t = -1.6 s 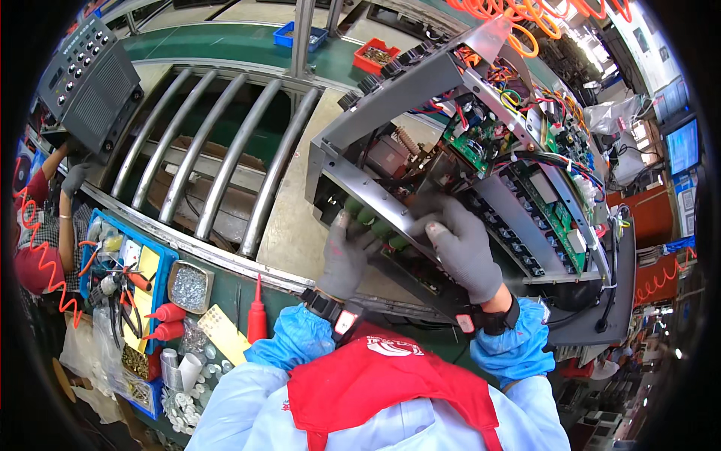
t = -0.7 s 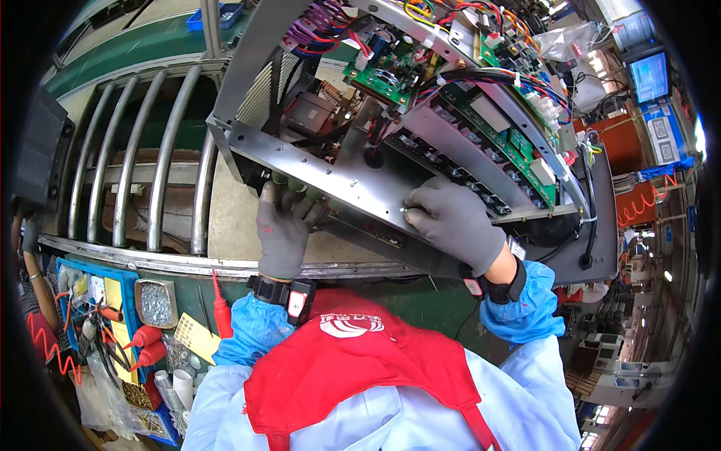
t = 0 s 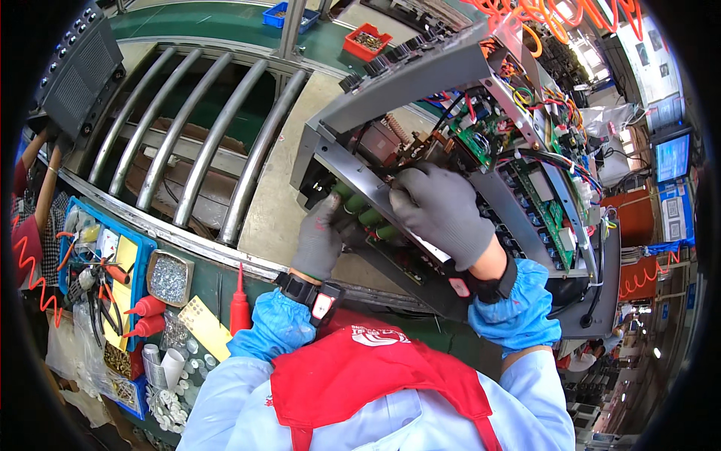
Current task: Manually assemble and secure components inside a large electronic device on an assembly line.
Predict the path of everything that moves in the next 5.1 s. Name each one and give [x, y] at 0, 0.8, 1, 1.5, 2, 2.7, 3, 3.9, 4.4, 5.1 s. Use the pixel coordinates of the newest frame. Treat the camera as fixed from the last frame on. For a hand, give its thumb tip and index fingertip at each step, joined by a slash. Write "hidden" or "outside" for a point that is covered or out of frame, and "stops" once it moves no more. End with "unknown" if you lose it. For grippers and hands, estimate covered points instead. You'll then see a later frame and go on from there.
left hand: [330, 196]/[342, 192] [344, 192]/[353, 191] stops
right hand: [399, 197]/[405, 194] [392, 187]/[394, 175] [389, 184]/[396, 172] [389, 191]/[392, 168] [394, 190]/[395, 174] [382, 188]/[393, 176] [388, 186]/[392, 176] [382, 184]/[395, 176] [387, 186]/[393, 177] [383, 186]/[394, 182]

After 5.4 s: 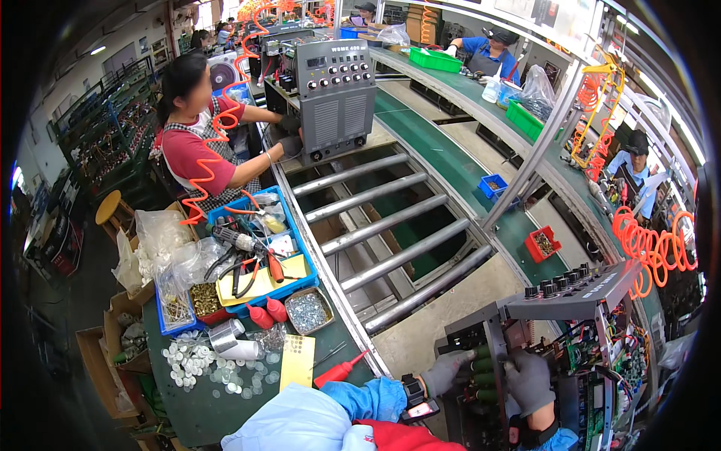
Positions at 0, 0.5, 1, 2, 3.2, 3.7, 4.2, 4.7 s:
right hand: [507, 365]/[509, 361] [499, 365]/[506, 367] [504, 362]/[510, 364] [503, 361]/[513, 362] [504, 361]/[513, 358] [512, 367]/[521, 347] [518, 371]/[526, 348] [511, 376]/[519, 353]

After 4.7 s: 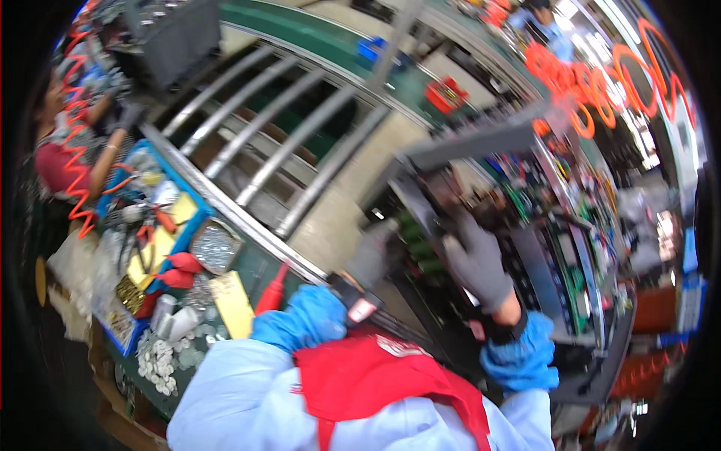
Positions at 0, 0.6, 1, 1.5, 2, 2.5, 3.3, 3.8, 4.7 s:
left hand: [394, 223]/[411, 223] [390, 220]/[404, 221] [388, 221]/[400, 222] [390, 220]/[399, 224] [384, 218]/[394, 220] [383, 216]/[394, 219] [392, 222]/[403, 222] [401, 218]/[410, 219] [404, 218]/[411, 218]
right hand: [451, 239]/[451, 210] [453, 242]/[454, 213] [450, 245]/[451, 215] [455, 251]/[453, 219] [490, 309]/[489, 297] [479, 295]/[485, 295] [434, 213]/[435, 204] [437, 212]/[431, 200] [435, 209]/[441, 204]

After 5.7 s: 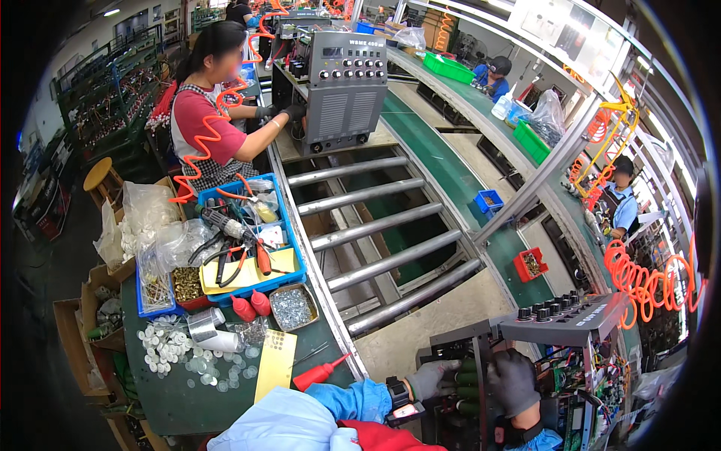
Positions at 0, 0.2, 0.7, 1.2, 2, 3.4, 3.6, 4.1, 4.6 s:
right hand: [492, 365]/[496, 362] [492, 365]/[495, 362] [491, 367]/[497, 361] [492, 366]/[493, 361] [488, 365]/[495, 363] [494, 384]/[507, 352] [497, 385]/[500, 357] stops

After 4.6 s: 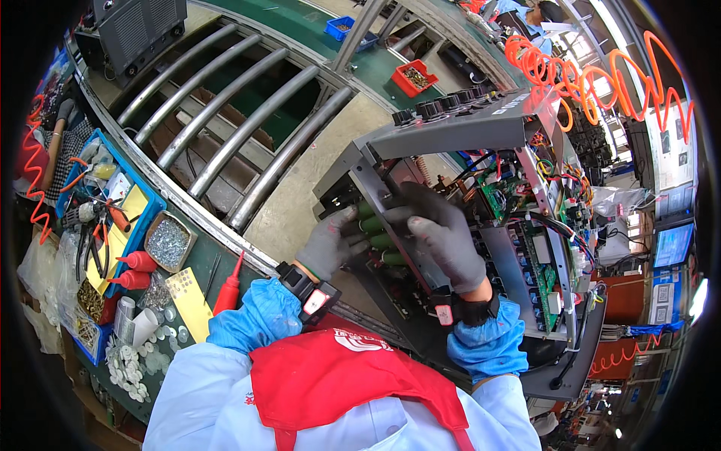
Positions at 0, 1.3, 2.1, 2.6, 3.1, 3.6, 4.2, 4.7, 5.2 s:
left hand: [350, 208]/[360, 209] [349, 209]/[360, 210] [332, 182]/[321, 137] [320, 138]/[319, 113] [282, 159]/[268, 138] [306, 163]/[299, 140] [305, 158]/[300, 115] [292, 157]/[290, 116] [268, 270]/[261, 257]
right hand: [410, 225]/[403, 184] [421, 243]/[412, 211] [466, 354]/[477, 344] [441, 345]/[457, 336] [488, 329]/[496, 319] [448, 359]/[454, 352] [315, 391]/[313, 392] [337, 373]/[335, 371] [375, 370]/[372, 364]

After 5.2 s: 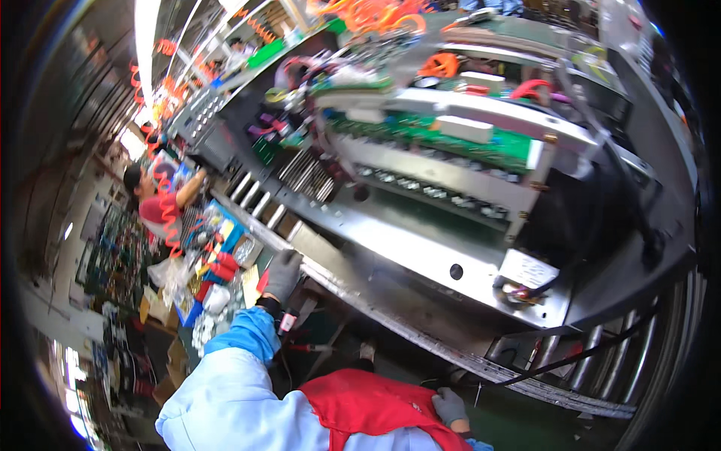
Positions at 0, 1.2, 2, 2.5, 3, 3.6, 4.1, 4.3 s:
red squeeze bottle with long nozzle: [266, 280] [282, 277] [301, 195] [303, 186] [287, 190] [266, 235] [271, 198] [276, 206]
left hand: [296, 261]/[293, 254] [271, 283]/[309, 276] [317, 183]/[348, 201] [324, 162]/[353, 183] [319, 171]/[347, 194] [285, 221]/[325, 245] [305, 192]/[337, 210] [309, 195]/[340, 215]
right hand: [434, 396]/[440, 391] [292, 277]/[307, 284] [342, 165]/[355, 198] [362, 153]/[370, 182] [349, 157]/[352, 189] [334, 213]/[337, 240] [346, 175]/[351, 203] [347, 184]/[353, 213]

